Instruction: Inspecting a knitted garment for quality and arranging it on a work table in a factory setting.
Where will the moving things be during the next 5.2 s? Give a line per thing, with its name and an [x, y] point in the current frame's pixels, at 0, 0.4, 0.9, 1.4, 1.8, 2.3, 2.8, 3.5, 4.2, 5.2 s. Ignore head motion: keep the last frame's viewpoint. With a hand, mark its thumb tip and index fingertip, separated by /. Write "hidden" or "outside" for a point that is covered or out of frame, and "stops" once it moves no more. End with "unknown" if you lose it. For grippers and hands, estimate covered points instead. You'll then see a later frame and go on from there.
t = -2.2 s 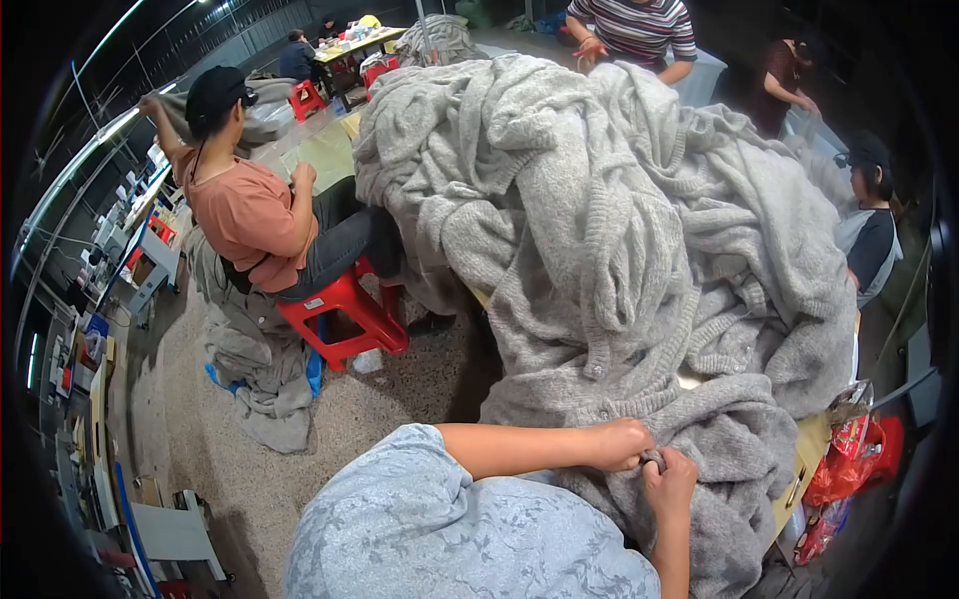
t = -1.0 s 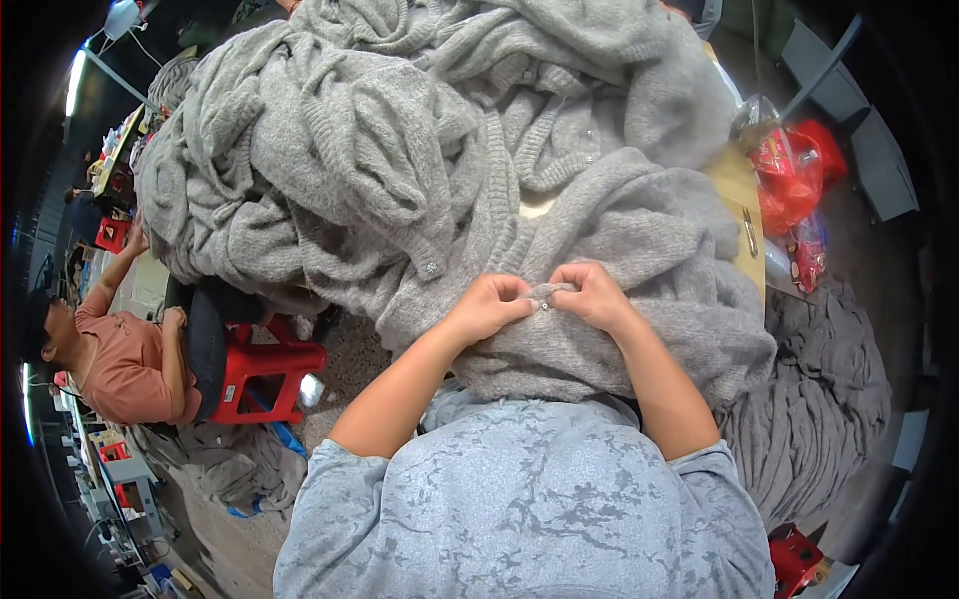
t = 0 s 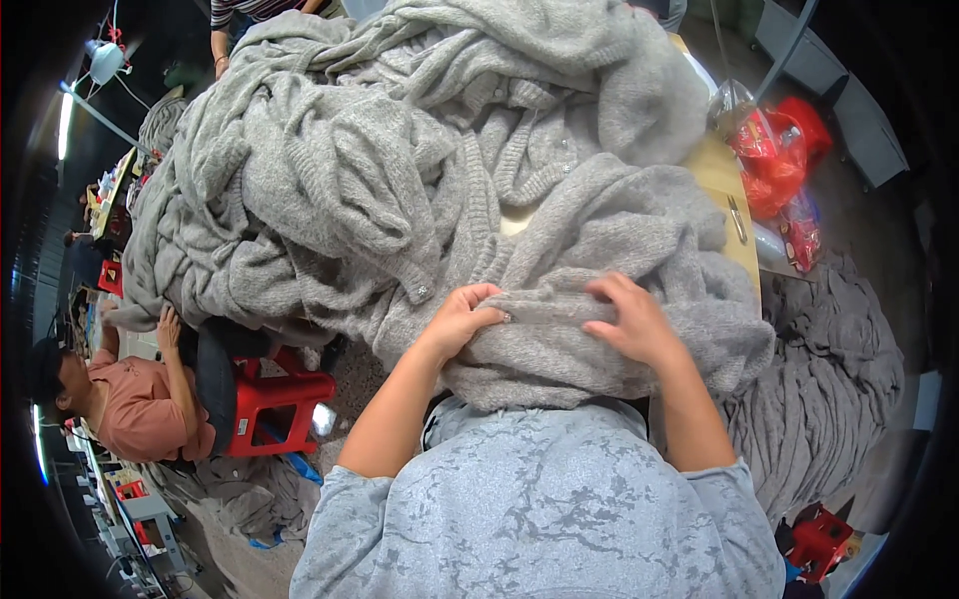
grey knitted button cardigan: [614, 285] [617, 288] [621, 286] [618, 287] [604, 286] [606, 287] [615, 283] [632, 276] stops
left hand: [505, 315]/[509, 302] [560, 314]/[569, 283] [566, 311]/[560, 315] [566, 342]/[556, 346] [549, 348]/[554, 341] [540, 339]/[546, 336] [550, 346]/[560, 338] [552, 330]/[565, 317] [556, 331]/[560, 318] [557, 331]/[557, 324]
right hand: [589, 315]/[596, 294] [631, 321]/[637, 310] [569, 321]/[574, 317] [569, 346]/[575, 339] [636, 266]/[628, 252] [653, 273]/[657, 266] [577, 299]/[573, 308] [566, 309]/[569, 315] [573, 332]/[575, 321] [580, 329]/[577, 314]

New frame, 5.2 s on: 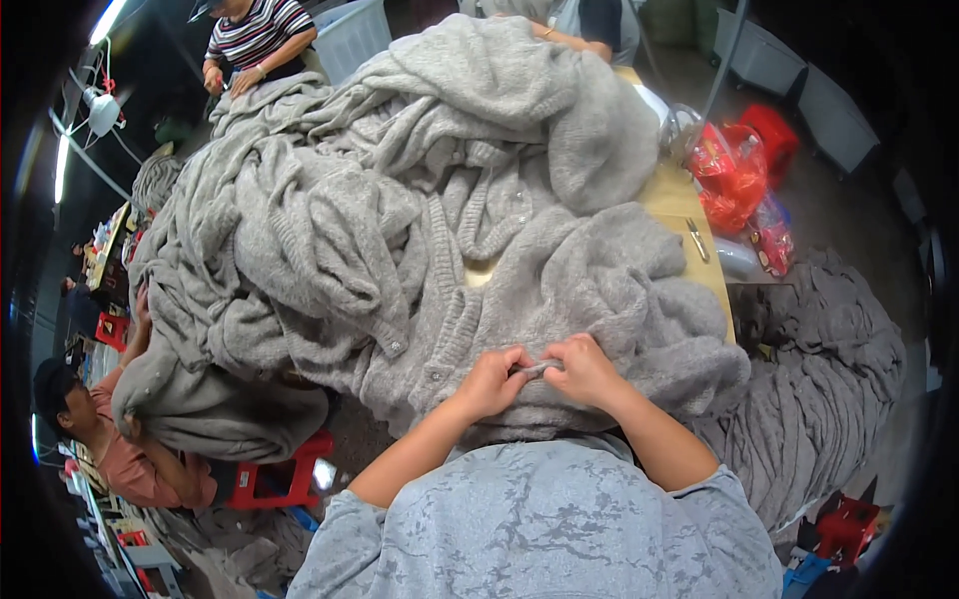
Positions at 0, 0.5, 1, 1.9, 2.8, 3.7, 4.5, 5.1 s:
grey knitted button cardigan: [599, 314] [596, 317] [594, 321] [594, 321] [538, 370] [817, 408] hidden hidden
grey knitted button cardigan: hidden hidden hidden hidden hidden hidden [323, 262] [348, 273]
left hand: [527, 375]/[526, 368] [523, 377]/[526, 374] [526, 370]/[528, 365] [530, 374]/[536, 373] [403, 438]/[438, 420] [422, 322]/[421, 309] [406, 328]/[392, 296] [459, 336]/[451, 333]
right hand: [546, 371]/[544, 357] [554, 373]/[549, 365] [555, 365]/[548, 363] [550, 375]/[544, 370] [437, 490]/[434, 475] [736, 433]/[734, 430] [674, 340]/[671, 349] [497, 365]/[497, 345]

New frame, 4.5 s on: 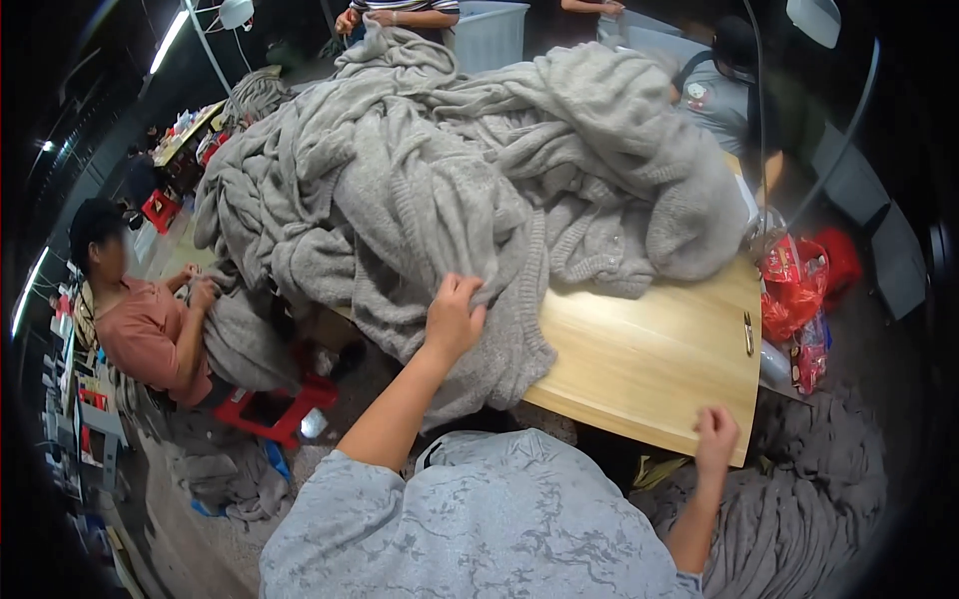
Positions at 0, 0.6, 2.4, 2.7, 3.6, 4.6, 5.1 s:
grey knitted button cardigan: [427, 225] [448, 243] [786, 345] [674, 348] [635, 326] [629, 338] [643, 341]
left hand: [479, 313]/[478, 280] [530, 336]/[523, 331] [796, 267]/[777, 224] [577, 355]/[584, 317] [481, 341]/[496, 338] [525, 360]/[528, 358] [527, 370]/[526, 372]
right hand: [704, 409]/[698, 416] [547, 376]/[553, 359] [839, 359]/[855, 358] [679, 164]/[674, 149] [633, 414]/[636, 382] [533, 356]/[536, 356] [542, 360]/[545, 369]

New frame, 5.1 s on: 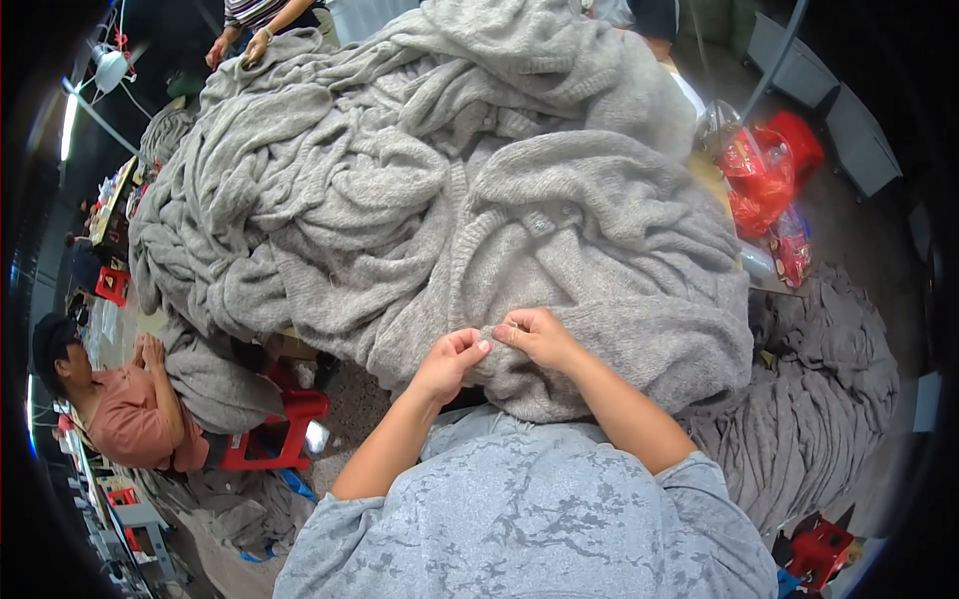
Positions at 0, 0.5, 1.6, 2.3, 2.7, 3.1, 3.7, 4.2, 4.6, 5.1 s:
grey knitted button cardigan: [607, 277] [595, 273] [597, 284] [584, 280] stops
left hand: [487, 343]/[486, 344] [538, 228]/[522, 222] [469, 356]/[456, 343] [484, 351]/[486, 338] [483, 340]/[486, 324] [484, 342]/[490, 330] [493, 336]/[494, 316] [497, 336]/[496, 326] [492, 331]/[492, 328] [491, 324]/[493, 326]
right hand: [501, 326]/[508, 334] [633, 240]/[633, 221] [492, 312]/[487, 304] [501, 295]/[489, 285] [497, 301]/[496, 296] [499, 317]/[506, 317] [501, 321]/[506, 322] [509, 332]/[512, 324] [508, 322]/[508, 319] [504, 320]/[503, 321]

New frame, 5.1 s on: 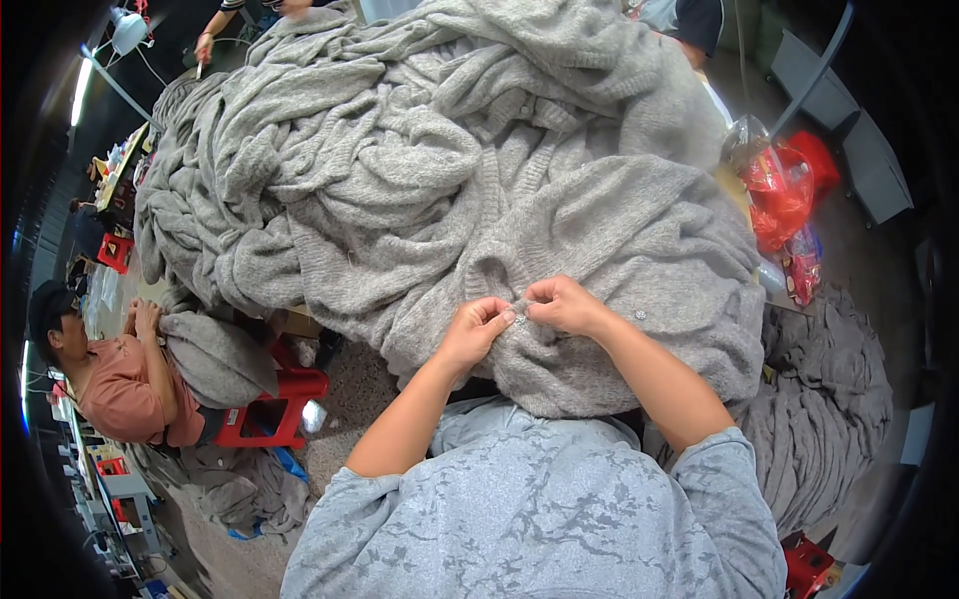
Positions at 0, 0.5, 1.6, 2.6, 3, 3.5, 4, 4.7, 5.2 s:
left hand: [512, 315]/[514, 317] [493, 314]/[492, 303] [532, 323]/[528, 328] [548, 362]/[547, 352] [535, 359]/[545, 349] [533, 355]/[542, 350] [534, 347]/[544, 340] [535, 341]/[543, 322] [542, 338]/[540, 331]
right hand: [527, 312]/[525, 313] [553, 296]/[558, 280] [537, 339]/[547, 328] [566, 361]/[568, 355] [566, 317]/[561, 307] [557, 344]/[557, 324] [553, 327]/[556, 327] [555, 343]/[553, 332] [559, 338]/[555, 329]

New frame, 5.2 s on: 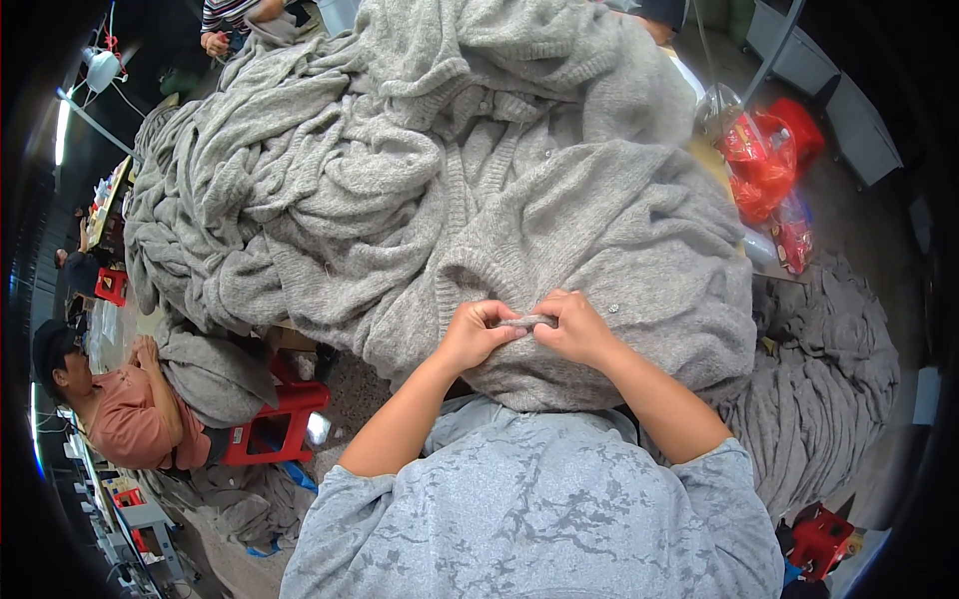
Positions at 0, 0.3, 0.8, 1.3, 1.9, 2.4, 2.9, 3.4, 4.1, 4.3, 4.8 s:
left hand: [521, 331]/[519, 324] [517, 331]/[517, 325] [523, 339]/[526, 330] [501, 321]/[512, 297] [553, 329]/[552, 330] [556, 327]/[548, 331] [561, 342]/[549, 335] [582, 328]/[578, 322] [557, 355]/[563, 350] [554, 357]/[559, 353] [546, 348]/[553, 343]
right hand: [537, 330]/[533, 321] [537, 324]/[533, 325] [538, 327]/[537, 327] [614, 346]/[621, 322] [568, 348]/[575, 328] [561, 340]/[571, 334] [571, 340]/[573, 330] [589, 327]/[593, 332] [597, 306]/[585, 276] [581, 310]/[570, 287] [578, 328]/[584, 310]

